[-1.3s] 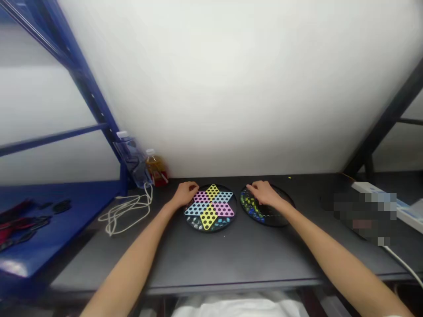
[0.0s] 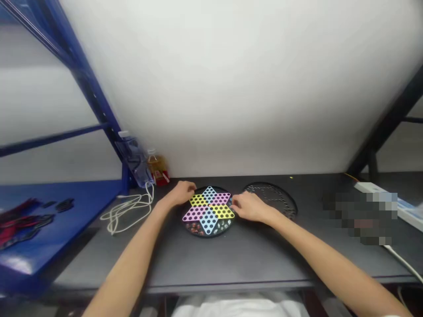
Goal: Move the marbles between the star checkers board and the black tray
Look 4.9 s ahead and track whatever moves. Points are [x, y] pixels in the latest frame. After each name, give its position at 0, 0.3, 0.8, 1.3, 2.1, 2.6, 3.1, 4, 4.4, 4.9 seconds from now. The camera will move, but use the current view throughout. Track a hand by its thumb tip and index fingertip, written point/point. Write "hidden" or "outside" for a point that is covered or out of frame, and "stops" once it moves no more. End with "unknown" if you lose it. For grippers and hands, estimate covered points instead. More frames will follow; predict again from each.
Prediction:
handful of blue marbles: [231, 203] [233, 200] [232, 201] [242, 190] [233, 198] [232, 196] [237, 191] [232, 201] [239, 192] hidden
right hand: [233, 206]/[235, 207] [233, 196]/[236, 199] [235, 201]/[234, 200] [239, 184]/[238, 191] [232, 196]/[233, 196] [230, 192]/[236, 200] [236, 188]/[236, 193] [231, 202]/[232, 202] [236, 187]/[244, 199] [235, 208]/[234, 211]

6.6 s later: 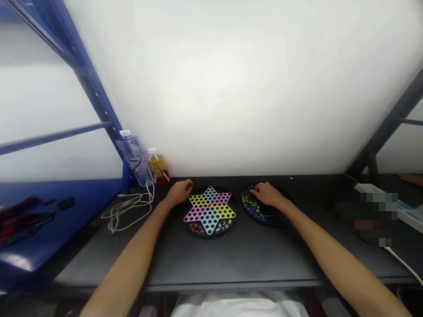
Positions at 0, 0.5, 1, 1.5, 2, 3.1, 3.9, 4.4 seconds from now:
handful of white marbles: [224, 225] [224, 225] [224, 225] [224, 225] [224, 225] [224, 225] [232, 204] [233, 203]
right hand: [251, 190]/[258, 196] [251, 186]/[258, 194] [250, 184]/[256, 195] [251, 186]/[254, 195] [250, 192]/[250, 196] [253, 187]/[250, 189] [234, 207]/[230, 206] [230, 206]/[229, 207]

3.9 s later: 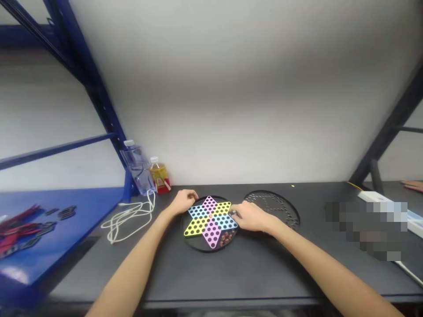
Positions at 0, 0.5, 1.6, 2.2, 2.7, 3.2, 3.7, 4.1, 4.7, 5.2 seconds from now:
handful of white marbles: [233, 213] [234, 212] [234, 211] [234, 211] [246, 198] [234, 209] [234, 210] [247, 201] [235, 210] [237, 204]
right hand: [236, 217]/[232, 215] [231, 216]/[231, 216] [234, 212]/[236, 211] [232, 213]/[235, 215] [243, 187]/[243, 197] [234, 206]/[236, 211] [233, 211]/[235, 210] [243, 187]/[244, 200] [232, 206]/[235, 207] [235, 200]/[242, 208]

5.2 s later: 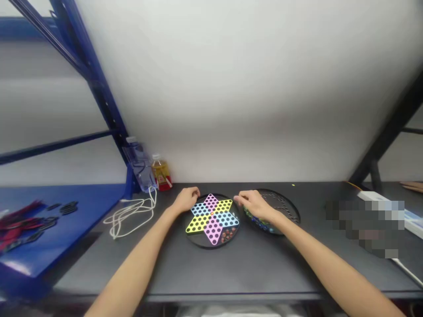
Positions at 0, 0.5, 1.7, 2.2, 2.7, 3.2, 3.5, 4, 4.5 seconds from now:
handful of white marbles: [239, 202] [239, 196] [268, 190] [264, 199] [259, 201] [255, 203] [255, 203] hidden hidden
left hand: [195, 195]/[200, 197] [195, 195]/[200, 197] [195, 195]/[199, 197] [195, 195]/[199, 197] [195, 195]/[199, 197] [195, 195]/[200, 197] [195, 195]/[199, 197] [216, 204]/[216, 201] [214, 204]/[203, 205]
right hand: [237, 197]/[243, 206] [238, 195]/[237, 199] [262, 181]/[261, 186] [262, 196]/[265, 201] [256, 194]/[264, 202] [256, 191]/[262, 199] [257, 191]/[262, 199] [257, 193]/[262, 199] [257, 191]/[261, 196]

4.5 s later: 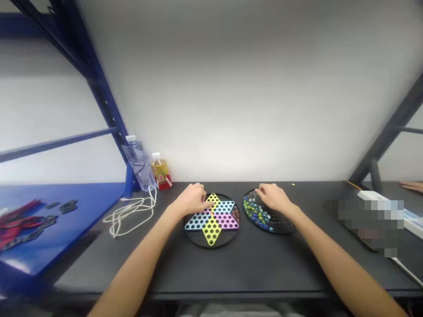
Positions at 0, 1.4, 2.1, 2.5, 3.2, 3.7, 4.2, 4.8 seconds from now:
handful of red marbles: [235, 213] [238, 210] [246, 197] [237, 208] [249, 195] [237, 208] [248, 199] [238, 205]
left hand: [214, 203]/[203, 204] [194, 191]/[196, 192] stops
right hand: [257, 190]/[261, 195] [237, 211]/[240, 209] [242, 187]/[245, 196] [238, 208]/[237, 207] [245, 184]/[243, 193] [235, 206]/[237, 207] [242, 191]/[243, 199] [237, 201]/[240, 206]

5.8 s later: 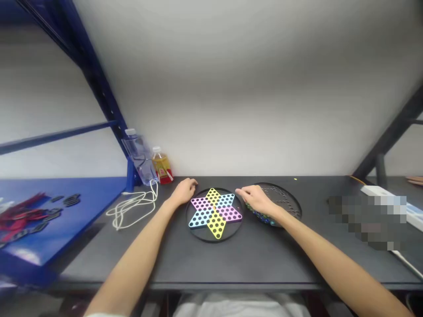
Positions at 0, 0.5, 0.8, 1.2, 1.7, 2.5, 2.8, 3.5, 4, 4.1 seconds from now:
handful of red marbles: [240, 195] [238, 206] [239, 206] [241, 206] [246, 191] [264, 194] [263, 196] [267, 201] stops
left hand: [194, 187]/[198, 185] [194, 187]/[198, 185] [194, 187]/[198, 185] [194, 187]/[198, 185] [194, 187]/[198, 185] [194, 187]/[198, 185] [194, 187]/[198, 185] [196, 185]/[199, 185] [208, 193]/[202, 195] [204, 196]/[196, 198]
right hand: [239, 190]/[246, 200] [239, 209]/[239, 211] [240, 210]/[237, 211] [241, 210]/[241, 212] [244, 192]/[243, 195] [261, 190]/[266, 194] [258, 187]/[266, 193] [261, 181]/[267, 188] [222, 206]/[223, 204] [219, 211]/[219, 208]

